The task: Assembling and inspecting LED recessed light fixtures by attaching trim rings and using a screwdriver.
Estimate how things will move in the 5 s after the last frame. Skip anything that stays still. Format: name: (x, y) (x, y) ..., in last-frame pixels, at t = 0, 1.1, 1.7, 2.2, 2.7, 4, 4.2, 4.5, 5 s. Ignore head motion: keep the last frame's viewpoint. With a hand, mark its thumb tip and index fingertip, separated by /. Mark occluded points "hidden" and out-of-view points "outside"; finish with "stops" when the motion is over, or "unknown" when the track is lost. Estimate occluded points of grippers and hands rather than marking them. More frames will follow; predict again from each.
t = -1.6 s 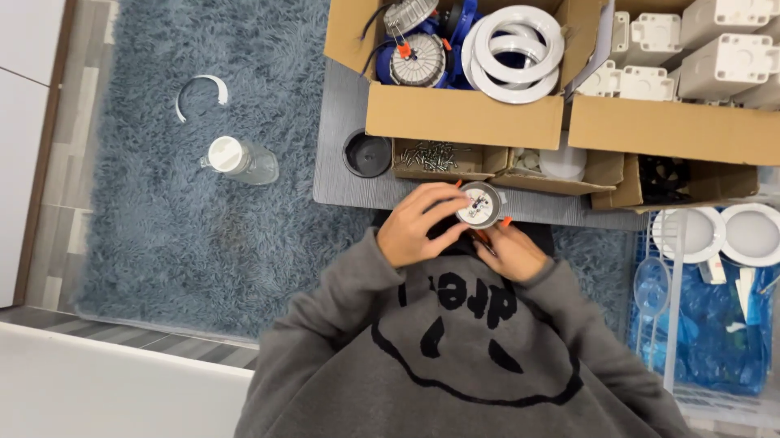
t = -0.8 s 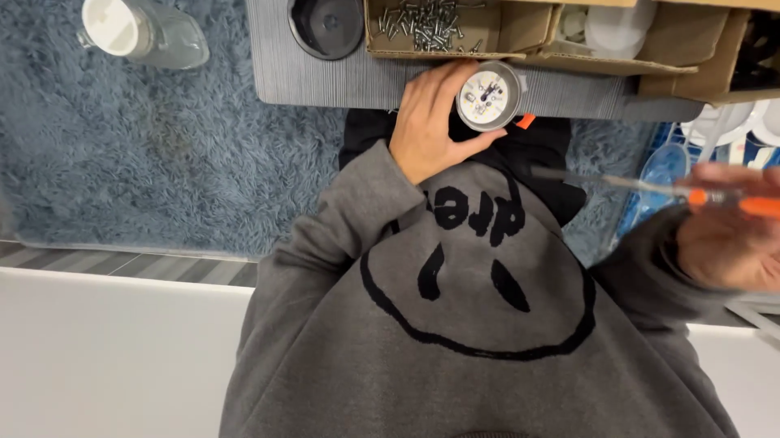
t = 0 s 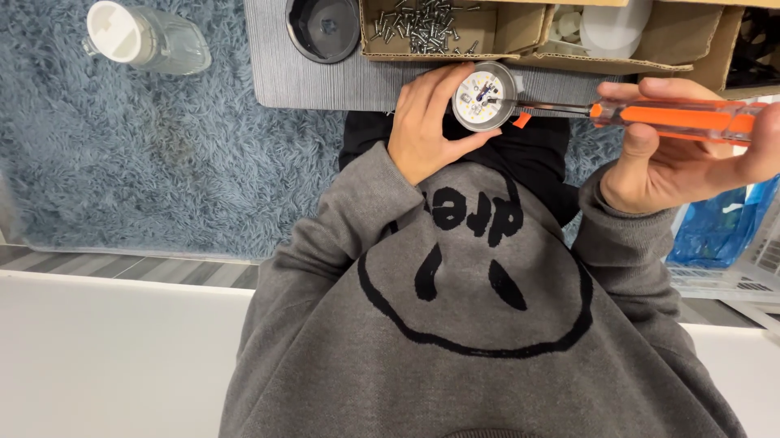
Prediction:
orange-handled screwdriver: (634, 114) (615, 102) (616, 79) (625, 76) (647, 81) (637, 97) (648, 99) (633, 105) (618, 91)
left hand: (498, 130)/(467, 72) (495, 124)/(469, 62) (497, 123)/(468, 61) (496, 123)/(466, 62) (497, 124)/(474, 82) stops
right hand: (647, 126)/(773, 117) (600, 116)/(730, 92) (598, 92)/(718, 51) (601, 78)/(745, 42) (632, 89)/outside (622, 107)/outside (629, 108)/outside (626, 103)/outside (601, 100)/(759, 72)

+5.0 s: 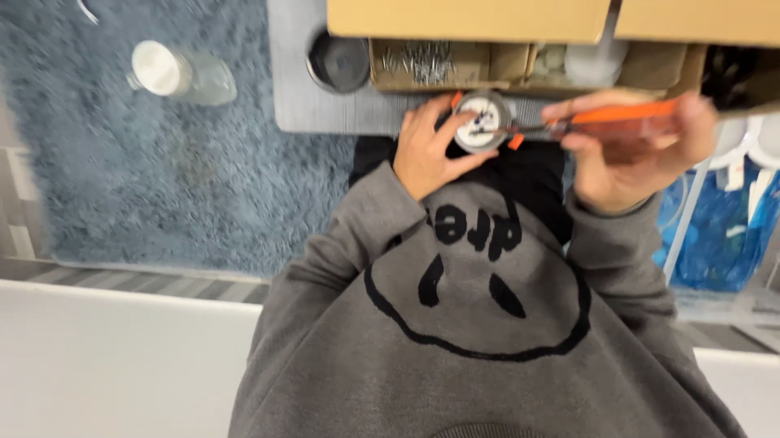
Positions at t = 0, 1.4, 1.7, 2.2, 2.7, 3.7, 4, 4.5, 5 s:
gray finned LED housing with orange clips: (481, 123) (478, 121) (481, 122) (483, 124) (480, 121) (473, 135) (470, 153) (449, 158) (432, 179)
orange-handled screwdriver: (585, 122) (592, 135) (618, 108) (600, 111) (588, 106) (584, 136) (707, 179) (657, 168) (640, 184)
left hand: (493, 154)/(468, 115) (491, 150)/(468, 114) (492, 155)/(465, 116) (496, 158)/(465, 115) (495, 152)/(464, 111) (493, 162)/(467, 97) (477, 184)/(469, 117) (422, 161)/(461, 102) (433, 170)/(440, 116)
right hand: (574, 129)/(692, 105) (580, 142)/(689, 119) (598, 120)/(745, 100) (583, 121)/(705, 101) (573, 117)/(691, 87) (561, 152)/(684, 128) (751, 192)/outside (710, 186)/outside (695, 210)/(704, 190)

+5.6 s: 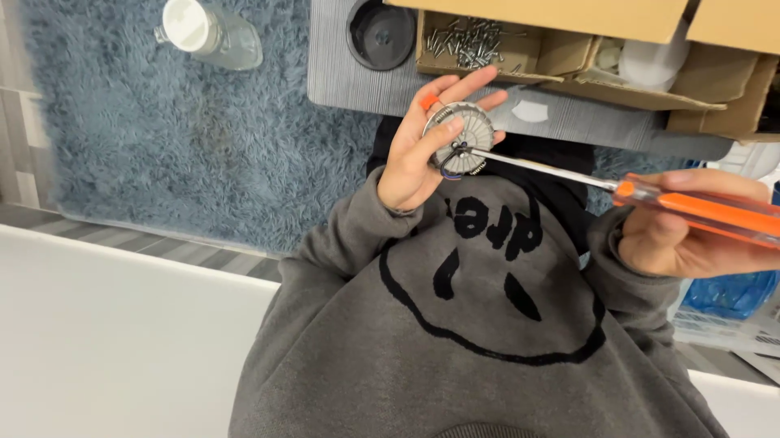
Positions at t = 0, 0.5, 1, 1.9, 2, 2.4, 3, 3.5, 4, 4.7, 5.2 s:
gray finned LED housing with orange clips: (459, 139) (461, 126) (455, 122) (499, 125) (498, 122) (501, 126) (508, 126) (530, 43) outside outside outside
orange-handled screwdriver: (640, 193) hidden hidden (587, 207) (588, 208) (593, 204) (600, 188) (624, 180) (501, 168) (542, 163) (519, 128)
left hand: (460, 120)/(463, 81) (458, 106)/(459, 70) (461, 105)/(446, 71) (494, 114)/(489, 49) (495, 111)/(484, 42) (498, 126)/(492, 64) (513, 138)/(525, 77) (529, 65)/outside outside outside outside
right hand: (685, 211)/outside (661, 201)/outside (607, 229)/(756, 247) (494, 164)/(510, 136) (490, 158)/(509, 154) (499, 150)/(508, 126) (501, 142)/(524, 145) (519, 137)/(532, 101) (461, 158)/(459, 142) (463, 152)/(450, 121) (486, 152)/(490, 119)

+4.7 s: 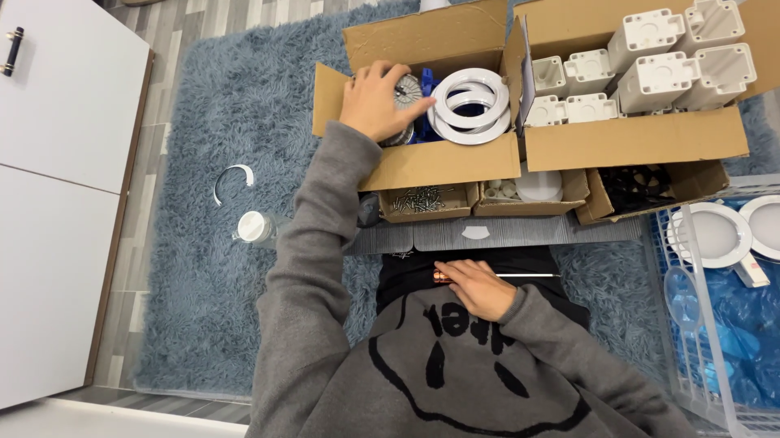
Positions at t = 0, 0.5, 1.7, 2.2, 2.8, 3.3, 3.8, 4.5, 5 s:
orange-handled screwdriver: (487, 276) (460, 256) (494, 270) stops
white downlight trim ring: (708, 235) (708, 235) (699, 234) (634, 248) (479, 281) (467, 273) (460, 259) (455, 246) (426, 250)
frosted diffuser disc: (708, 235) (708, 235) (699, 234) (630, 249) (476, 282) (463, 274) hidden hidden (431, 248)
gray downlight body with white wire: hidden hidden hidden hidden (522, 283) (491, 267) (483, 266) (482, 252) (548, 260)
left hand: (431, 97)/(406, 72) (461, 167)/(442, 119) (472, 311)/(477, 292) (494, 313)/(499, 282) (500, 336)/(488, 262) (487, 328)/(465, 245) (462, 296)/(464, 219) (463, 290)/(456, 212) (411, 263)/(428, 201)
right hand: (452, 286)/(436, 266) (469, 283)/(467, 258) (721, 234)/(738, 257) unknown

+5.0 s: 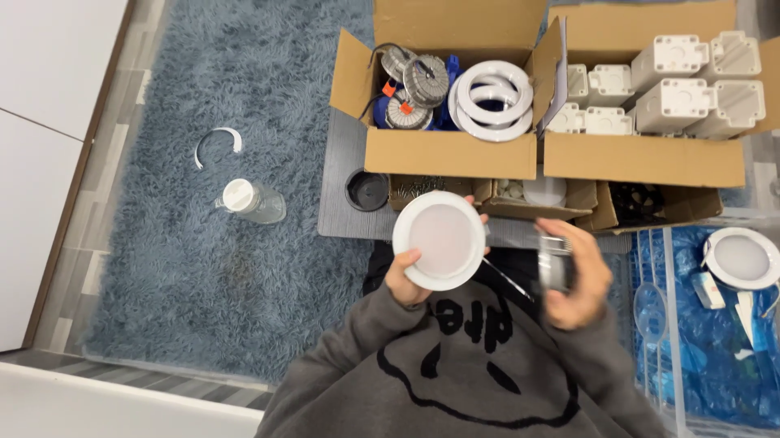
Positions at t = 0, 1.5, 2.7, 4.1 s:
white downlight trim ring: (439, 241) (469, 259) stops
frosted diffuser disc: (440, 240) (483, 262) (550, 181) (550, 181)
gray downlight body with white wire: (555, 265) (585, 286) stops
left hand: (419, 253)/(441, 192) (458, 256)/(468, 246) (443, 250)/(452, 255) (448, 254)/(458, 244)
right hand: (548, 303)/(549, 230) (505, 278)/(509, 249) (500, 257)/(500, 237) (608, 386)/(608, 408)

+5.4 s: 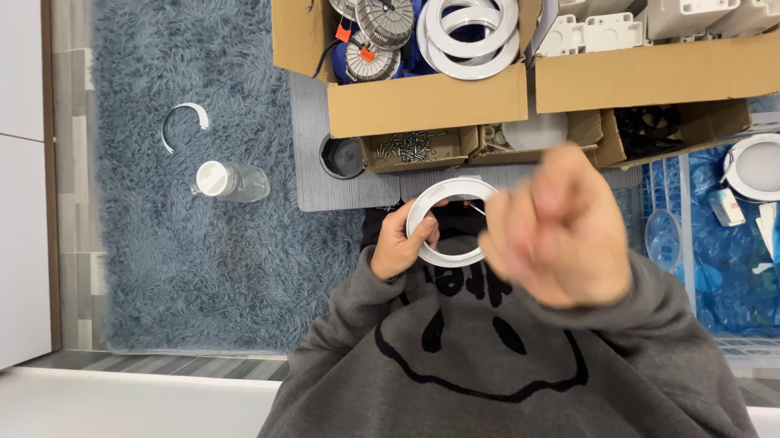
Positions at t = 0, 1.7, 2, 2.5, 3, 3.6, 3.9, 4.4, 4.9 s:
white downlight trim ring: (453, 221) (456, 220) (458, 219) (461, 218) (465, 225) (472, 232) (470, 234) stops
left hand: (433, 219)/(445, 203) (434, 216)/(445, 201) (435, 214)/(445, 200) (435, 215)/(447, 200) (446, 222)/(455, 208) (449, 231)/(456, 219) (447, 233)/(452, 221) (442, 234)/(447, 218) (440, 235)/(446, 219)
right hand: (542, 224)/(549, 218) (541, 179)/(544, 168) (542, 163)/(548, 149) (566, 161)/(572, 138) (779, 186)/outside (652, 196)/(650, 190) (674, 204)/(670, 189) (677, 195)/(658, 179) (710, 199)/(683, 185)

